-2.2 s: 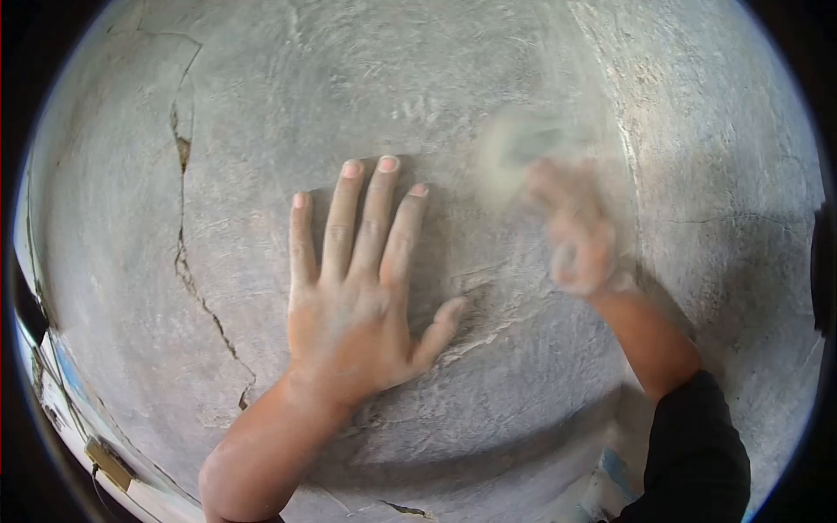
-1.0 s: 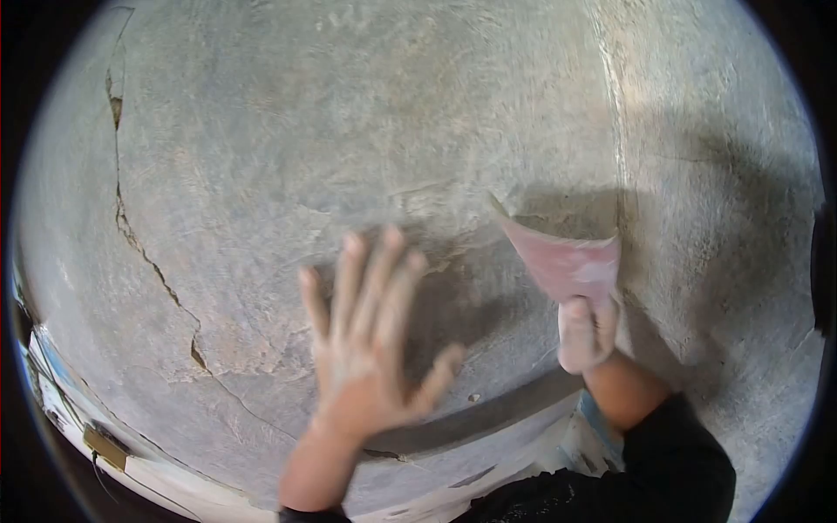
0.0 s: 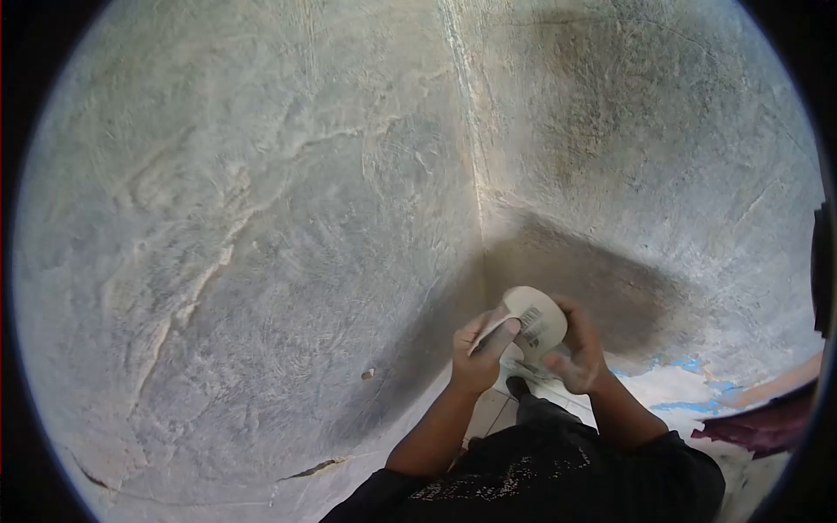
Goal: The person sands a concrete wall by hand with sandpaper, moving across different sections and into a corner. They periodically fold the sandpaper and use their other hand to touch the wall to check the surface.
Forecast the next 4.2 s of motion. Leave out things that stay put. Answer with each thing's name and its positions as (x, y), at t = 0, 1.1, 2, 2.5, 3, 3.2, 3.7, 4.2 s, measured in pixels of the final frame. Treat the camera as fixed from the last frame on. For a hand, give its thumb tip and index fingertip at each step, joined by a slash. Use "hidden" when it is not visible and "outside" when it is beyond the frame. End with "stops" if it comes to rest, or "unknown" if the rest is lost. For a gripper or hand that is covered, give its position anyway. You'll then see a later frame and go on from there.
red sandpaper sheet with pale backing: (527, 322) (532, 250) (528, 228) (546, 214) (537, 214) (563, 228) (542, 220) (535, 221)
left hand: (512, 321)/(514, 306) (559, 282)/(533, 246) (553, 247)/(522, 217) (577, 238)/(556, 206) (590, 240)/(566, 212) (593, 244)/(570, 213) (582, 248)/(554, 223) (574, 246)/(549, 219)
right hand: (553, 346)/(558, 304) (564, 287)/(550, 249) (598, 290)/(580, 236) (612, 290)/(595, 253) (617, 296)/(594, 269) (603, 299)/(584, 275) (614, 297)/(594, 275) (619, 297)/(597, 278)

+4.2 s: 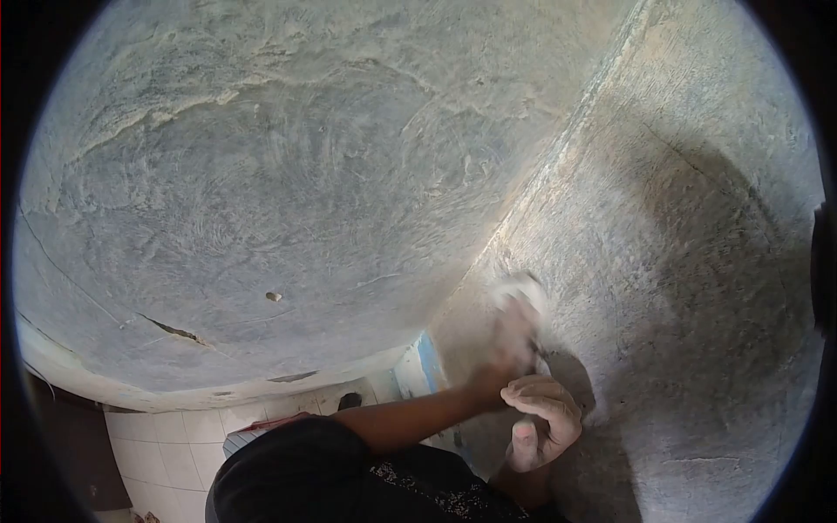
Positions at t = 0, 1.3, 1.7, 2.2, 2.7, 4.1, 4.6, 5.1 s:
red sandpaper sheet with pale backing: (519, 303) (505, 270) (538, 258) (520, 294) (460, 382) (393, 266) (414, 310) (402, 315)
left hand: (531, 352)/(531, 313) (522, 320)/(519, 276) (549, 321)/(545, 278) (530, 338)/(538, 303) (432, 356)/(445, 344) (330, 347)/(340, 345) (328, 353)/(341, 331) (329, 350)/(343, 331)
right hand: (523, 432)/(521, 398) (513, 409)/(510, 388) (512, 410)/(509, 384) (527, 461)/(519, 430) (477, 419)/(492, 383) (345, 292)/(414, 260) (381, 307)/(416, 293) (366, 314)/(412, 294)

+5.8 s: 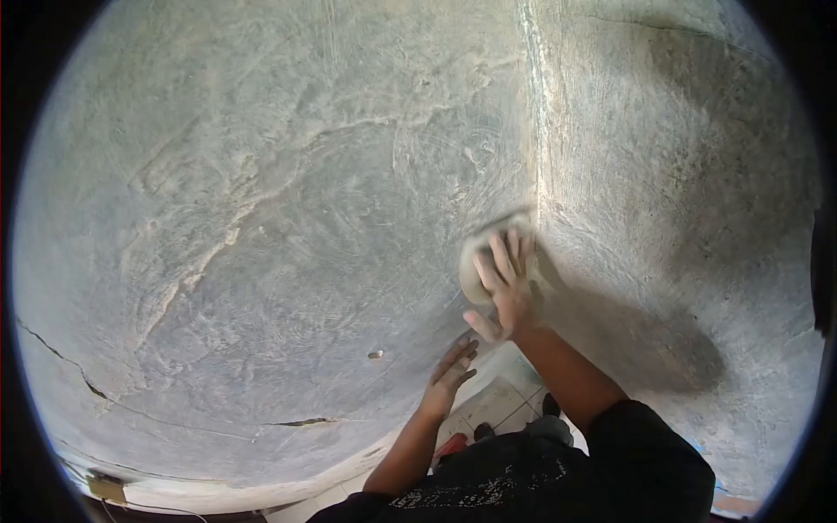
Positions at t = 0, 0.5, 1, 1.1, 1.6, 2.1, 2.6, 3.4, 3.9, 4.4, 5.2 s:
red sandpaper sheet with pale backing: (494, 259) (500, 299) (505, 304) (509, 286) (503, 276) (495, 264) (494, 297) (429, 260) (431, 296) (435, 335) (459, 329)
left hand: (466, 360)/(467, 341) (463, 358)/(469, 341) (454, 363)/(462, 345) (455, 360)/(463, 344) (461, 355)/(469, 344) (458, 351)/(468, 337) (445, 354)/(457, 335) (420, 369)/(431, 342) (407, 382)/(422, 361) (377, 403)/(395, 380) (388, 402)/(408, 382)
right hand: (464, 317)/(474, 257) (470, 339)/(483, 287) (477, 338)/(492, 294) (479, 332)/(496, 284) unknown

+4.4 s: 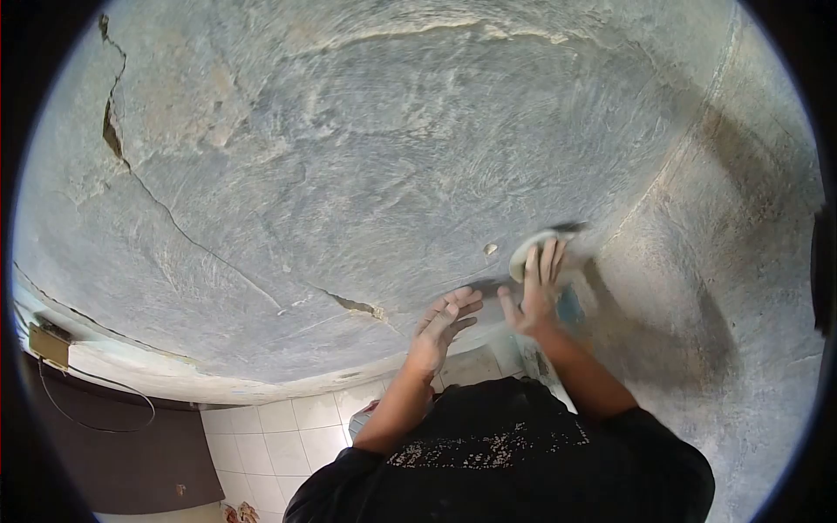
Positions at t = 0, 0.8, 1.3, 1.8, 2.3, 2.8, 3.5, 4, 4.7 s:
red sandpaper sheet with pale backing: (540, 256) (553, 262) (565, 260) (611, 190) (660, 118) (636, 134) (483, 84) outside (488, 41)
left hand: (453, 307)/(469, 291) (466, 309)/(484, 297) (494, 295)/(508, 279) (527, 277)/(537, 259) (536, 267)/(548, 255) (488, 287)/(509, 258) (382, 339)/(406, 211) (459, 324)/(473, 226) (408, 335)/(449, 233)
right hand: (508, 287)/(531, 241) (519, 283)/(548, 245) (538, 282)/(564, 242) (580, 232)/(601, 178) (621, 173)/(643, 116) (601, 172)/(625, 119) (457, 162)/(430, 80) (469, 112)/(460, 21) (437, 162)/(424, 89)

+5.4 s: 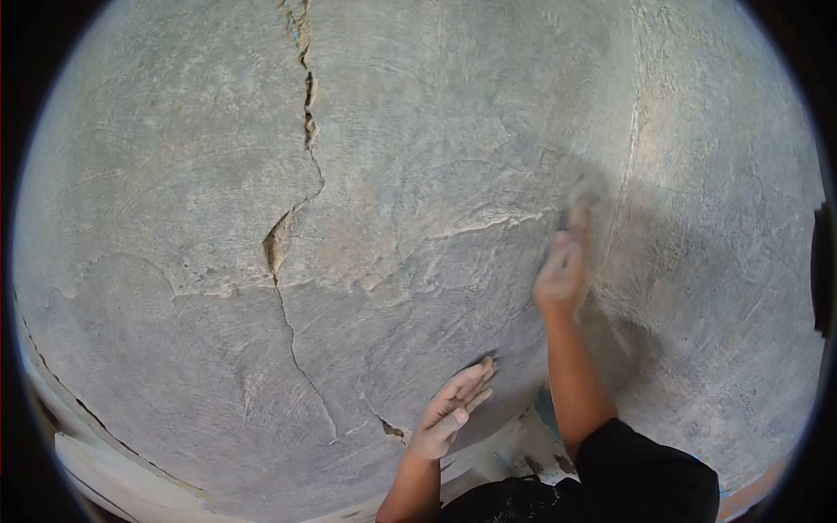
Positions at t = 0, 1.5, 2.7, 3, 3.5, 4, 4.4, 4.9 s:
red sandpaper sheet with pale backing: (581, 209) (548, 333) (470, 408) (452, 431) (459, 437) (463, 443) (464, 448) (485, 408)
left hand: (466, 416)/(481, 369) (476, 419)/(478, 410) (409, 483)/(414, 468) (402, 487)/(404, 474) (395, 476)/(397, 467) (411, 465)/(411, 463) (416, 466)/(415, 464) (430, 457)/(434, 453)
right hand: (563, 241)/(566, 213) (532, 353)/(535, 330) (450, 435)/(471, 399) (422, 458)/(444, 427) (425, 459)/(448, 434) (423, 457)/(453, 441) (436, 452)/(458, 442) (456, 441)/(481, 409)

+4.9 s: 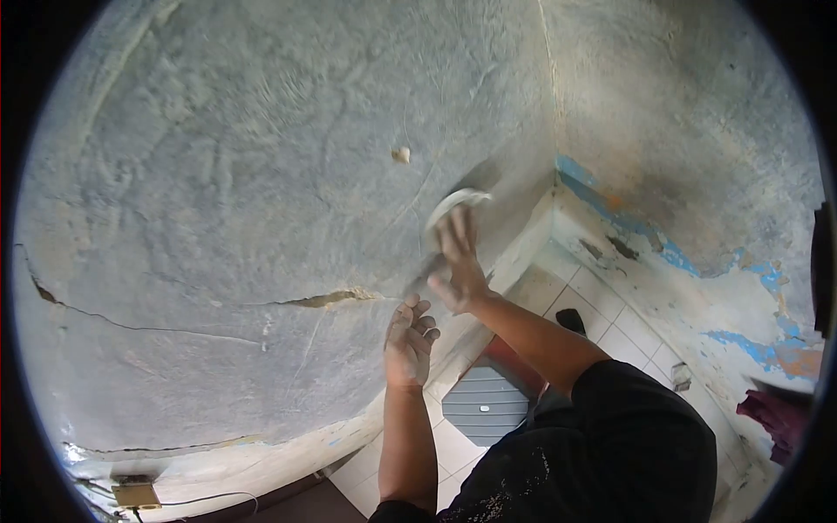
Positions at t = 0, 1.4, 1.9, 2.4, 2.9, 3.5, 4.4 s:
red sandpaper sheet with pale backing: (455, 216) (518, 40) (546, 60) (545, 17) outside outside hidden
left hand: (405, 308)/(416, 297) (501, 142)/(495, 134) (552, 80)/(513, 58) (536, 67)/(535, 81) (609, 80)/outside outside outside
right hand: (434, 274)/(449, 219) (520, 73)/(498, 47) (577, 32)/(530, 21) (560, 40)/outside outside (676, 23)/outside unknown

